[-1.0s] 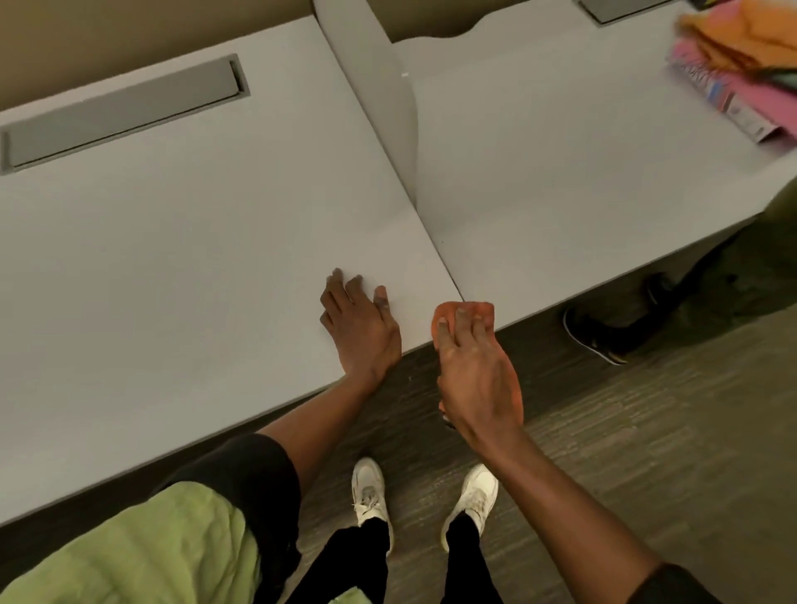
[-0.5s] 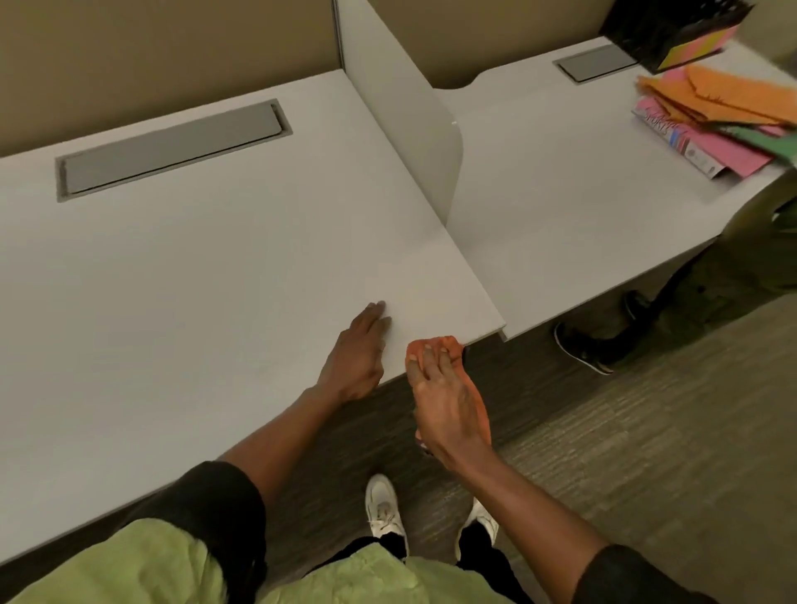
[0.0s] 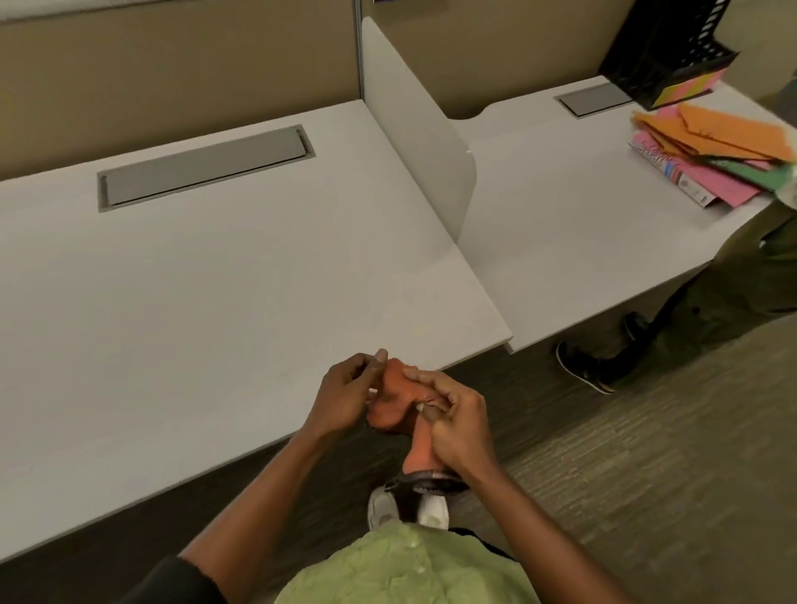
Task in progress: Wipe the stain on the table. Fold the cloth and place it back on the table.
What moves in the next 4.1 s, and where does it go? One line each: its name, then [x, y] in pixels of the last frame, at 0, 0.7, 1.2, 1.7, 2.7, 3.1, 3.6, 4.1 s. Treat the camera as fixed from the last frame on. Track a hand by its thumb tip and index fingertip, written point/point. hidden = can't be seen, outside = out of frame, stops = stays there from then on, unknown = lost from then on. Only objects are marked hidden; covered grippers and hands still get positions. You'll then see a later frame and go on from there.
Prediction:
orange cloth with dark trim: [406, 411] [385, 416] [352, 398] [226, 386] [73, 333] [13, 318] [26, 269] [54, 270]
left hand: [383, 348]/[391, 375] [384, 363]/[378, 376] [331, 379]/[304, 382] [166, 411]/[150, 413] outside outside outside [47, 298]/[21, 265]
right hand: [421, 406]/[406, 369] [423, 364]/[424, 304] [389, 336]/[388, 325] [230, 324]/[233, 320] [132, 279]/[131, 268] [77, 265]/[73, 256] [68, 225]/[64, 213] [78, 288]/[85, 255]

